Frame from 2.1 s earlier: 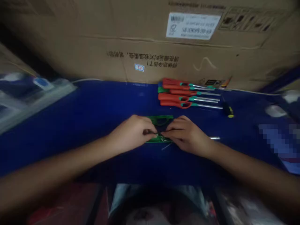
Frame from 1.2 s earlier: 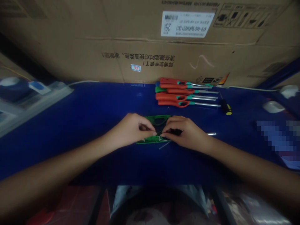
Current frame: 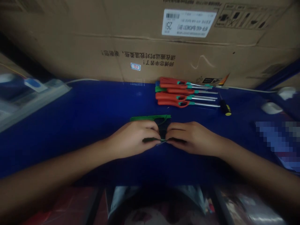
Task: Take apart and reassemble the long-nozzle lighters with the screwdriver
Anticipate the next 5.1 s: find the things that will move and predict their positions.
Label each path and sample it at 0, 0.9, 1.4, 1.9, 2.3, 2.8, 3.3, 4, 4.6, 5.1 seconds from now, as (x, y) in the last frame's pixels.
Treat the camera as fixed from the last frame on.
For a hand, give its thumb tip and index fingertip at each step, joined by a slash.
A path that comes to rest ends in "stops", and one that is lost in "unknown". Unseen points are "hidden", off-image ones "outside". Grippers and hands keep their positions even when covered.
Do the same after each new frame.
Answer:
green long-nozzle lighter body: (163, 141) (163, 140) (167, 137) stops
small teal trigger piece: hidden hidden hidden hidden hidden hidden (217, 75) (180, 111) (181, 121) (176, 125)
left hand: (160, 142)/(162, 142) (157, 143)/(154, 146) (157, 142)/(160, 140) (157, 141)/(159, 141) (156, 142)/(158, 142) (157, 141)/(159, 142) (157, 142)/(160, 143) (158, 141)/(161, 143) (157, 142)/(161, 143) (157, 137)/(159, 131)
right hand: (170, 142)/(166, 142) (174, 142)/(167, 143) (202, 96)/(199, 95) unknown

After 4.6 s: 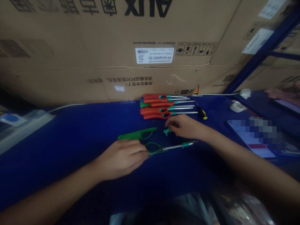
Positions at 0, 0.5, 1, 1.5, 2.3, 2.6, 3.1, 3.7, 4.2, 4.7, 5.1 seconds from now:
green long-nozzle lighter body: (155, 150) (154, 150) (153, 152) (152, 152) (152, 153) (152, 152) (156, 149) (161, 149) (163, 148) (155, 151) (151, 150)
small teal trigger piece: (166, 131) (161, 137) (152, 149) (151, 149) (151, 151) (151, 151) (152, 150) (156, 150) (158, 147) stops
clear lighter fuel tank: hidden hidden hidden hidden hidden hidden hidden hidden (190, 94) (142, 139) (135, 140)
left hand: (145, 157)/(150, 157) (145, 152)/(147, 145) (148, 157)/(148, 150) (148, 157)/(149, 149) (148, 156)/(151, 148) (149, 156)/(153, 149) (147, 156)/(152, 149) (147, 157)/(157, 148) (151, 154)/(159, 143) (151, 140)/(155, 142) (145, 139)/(146, 142)
right hand: (172, 127)/(166, 128) (168, 138)/(167, 139) (160, 148)/(159, 150) (161, 148)/(160, 150) (163, 150)/(161, 153) (161, 150)/(160, 151) (200, 94)/(197, 92) (200, 101)/(196, 95) (188, 96)/(188, 96) (151, 145)/(147, 142) (163, 157)/(159, 155)

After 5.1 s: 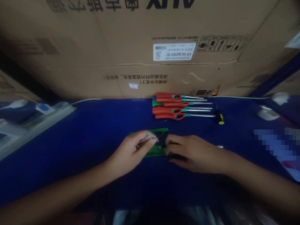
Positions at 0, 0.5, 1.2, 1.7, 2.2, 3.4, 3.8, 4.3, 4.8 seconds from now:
clear lighter fuel tank: (146, 139) (147, 138) (149, 143) (150, 145) (150, 145) (152, 147) stops
left hand: (156, 140)/(156, 142) (153, 140)/(149, 139) (155, 142)/(155, 148) (158, 144)/(159, 149) (158, 145)/(159, 149) (158, 147)/(159, 150) (159, 145)/(156, 152) (158, 145)/(154, 156) (158, 145)/(154, 157)
right hand: (173, 161)/(169, 158) (170, 144)/(171, 144) (165, 145)/(165, 145) (165, 149)/(165, 148) (164, 149)/(164, 148) (163, 147)/(162, 149) (164, 144)/(167, 144) (163, 141)/(166, 144) (162, 144)/(166, 144)

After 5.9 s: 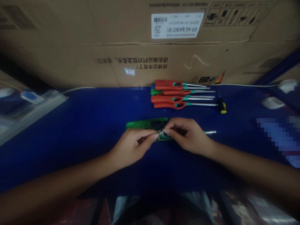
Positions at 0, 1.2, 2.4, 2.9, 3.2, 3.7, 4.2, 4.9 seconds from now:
clear lighter fuel tank: (151, 136) (149, 153) (149, 139) stops
left hand: (158, 136)/(155, 145) (150, 136)/(149, 140) (149, 138)/(149, 142) (149, 138)/(149, 140) (150, 144)/(153, 140) (151, 143)/(155, 142) stops
right hand: (164, 131)/(166, 135) (169, 136)/(162, 134) (172, 139)/(170, 140) (172, 137)/(171, 138) (174, 136)/(171, 139) (171, 148)/(155, 138) (172, 152)/(155, 139) (169, 138)/(169, 139)

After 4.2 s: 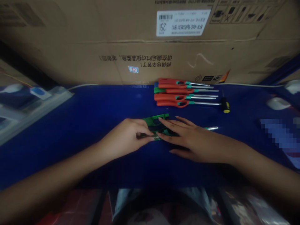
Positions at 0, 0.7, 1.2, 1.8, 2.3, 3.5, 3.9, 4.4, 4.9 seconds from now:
green long-nozzle lighter body: (164, 136) (165, 135) (167, 134) (167, 134) (167, 134) (167, 136) (167, 136) (165, 133) (166, 129)
green lighter casing half: (151, 121) (151, 121) (151, 121) (150, 121) (151, 125) (160, 132) (160, 134) (159, 131) (159, 128)
left hand: (154, 138)/(156, 138) (153, 138)/(156, 137) (151, 130)/(152, 127) (141, 130)/(153, 120) (139, 131)/(153, 125) (155, 138)/(161, 129) (154, 140)/(159, 133) (150, 137)/(155, 130) (153, 133)/(154, 131)
right hand: (173, 149)/(157, 136) (170, 135)/(170, 136) (176, 122)/(171, 121) (182, 121)/(172, 118) (180, 124)/(165, 123) (172, 139)/(166, 129) (173, 139)/(167, 132) (172, 137)/(165, 129) (171, 132)/(168, 129)

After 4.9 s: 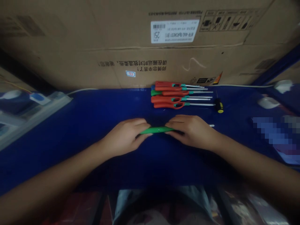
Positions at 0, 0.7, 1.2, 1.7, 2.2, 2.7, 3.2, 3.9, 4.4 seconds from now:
green long-nozzle lighter body: (163, 131) (165, 121) (163, 130) (165, 122) (161, 117) (162, 115) (162, 120) (161, 127) (163, 125)
green lighter casing half: (157, 129) (157, 120) (154, 131) (155, 124) (151, 119) (149, 118) (152, 123) (151, 128) (153, 127)
small teal trigger piece: hidden hidden hidden hidden hidden hidden (156, 121) (156, 128) (162, 129)
left hand: (151, 134)/(152, 133) (149, 127)/(151, 120) (153, 138)/(151, 131) (149, 132)/(150, 125) (146, 125)/(148, 121) (147, 125)/(145, 128) (153, 130)/(153, 134) (153, 136)/(146, 142) (153, 134)/(151, 132)
right hand: (168, 132)/(166, 130) (171, 123)/(169, 119) (166, 138)/(158, 128) (172, 125)/(172, 121) (178, 116)/(176, 107) (184, 108)/(178, 109) (174, 121)/(169, 116) (172, 129)/(168, 127) (171, 127)/(168, 125)

